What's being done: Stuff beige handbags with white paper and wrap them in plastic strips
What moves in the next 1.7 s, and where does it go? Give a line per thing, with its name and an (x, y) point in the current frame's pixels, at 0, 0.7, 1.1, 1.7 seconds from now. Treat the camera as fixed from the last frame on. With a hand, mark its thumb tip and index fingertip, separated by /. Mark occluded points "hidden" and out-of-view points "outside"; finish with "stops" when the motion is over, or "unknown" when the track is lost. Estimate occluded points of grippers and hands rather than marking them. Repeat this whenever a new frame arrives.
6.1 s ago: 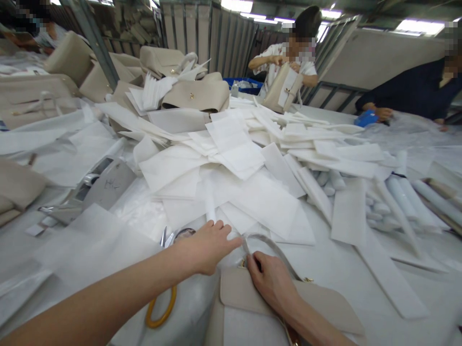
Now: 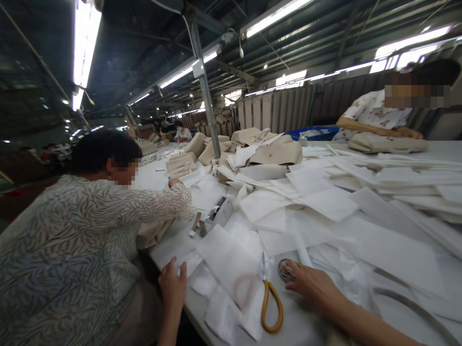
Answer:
clear plastic strip: (189, 265) (189, 265) (200, 256) (219, 233)
left hand: (184, 264)/(178, 257) (191, 258)/(193, 255) (205, 262)/(181, 245) (219, 250)/(211, 237)
right hand: (291, 280)/(285, 270) (229, 263)/(224, 250) (216, 256)/(214, 258) (226, 221)/(221, 227)

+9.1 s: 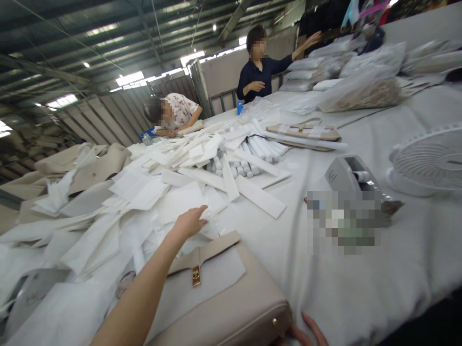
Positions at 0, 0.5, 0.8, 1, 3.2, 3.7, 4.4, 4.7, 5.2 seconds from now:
beige handbag with gold clasp: (213, 300) (213, 300) (213, 300) (213, 300) (213, 300) (205, 306) (203, 302) (201, 300) (197, 305)
left hand: (205, 220)/(207, 208) (142, 333)/(139, 304) outside outside unknown

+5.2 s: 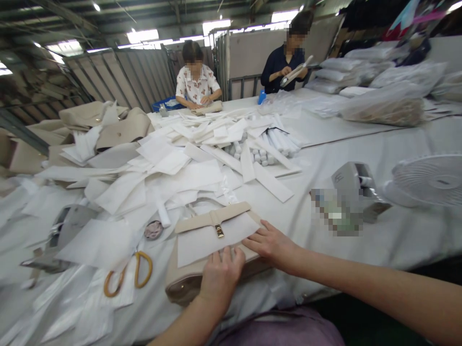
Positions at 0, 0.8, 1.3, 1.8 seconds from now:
beige handbag with gold clasp: (217, 250) (221, 247) stops
left hand: (231, 259)/(238, 249) (199, 281)/(217, 248) (206, 270)/(221, 253) (181, 286)/(205, 270)
right hand: (254, 251)/(245, 244) (260, 262)/(242, 243) (253, 248)/(241, 244) (253, 250)/(241, 247)

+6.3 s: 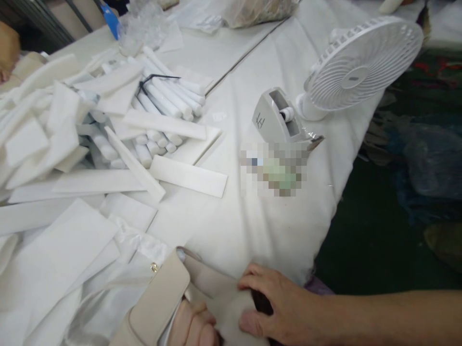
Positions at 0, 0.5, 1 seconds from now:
beige handbag with gold clasp: (188, 309) (186, 309) (188, 296)
right hand: (242, 327)/(238, 295) (236, 340)/(241, 311) (240, 298)/(246, 291)

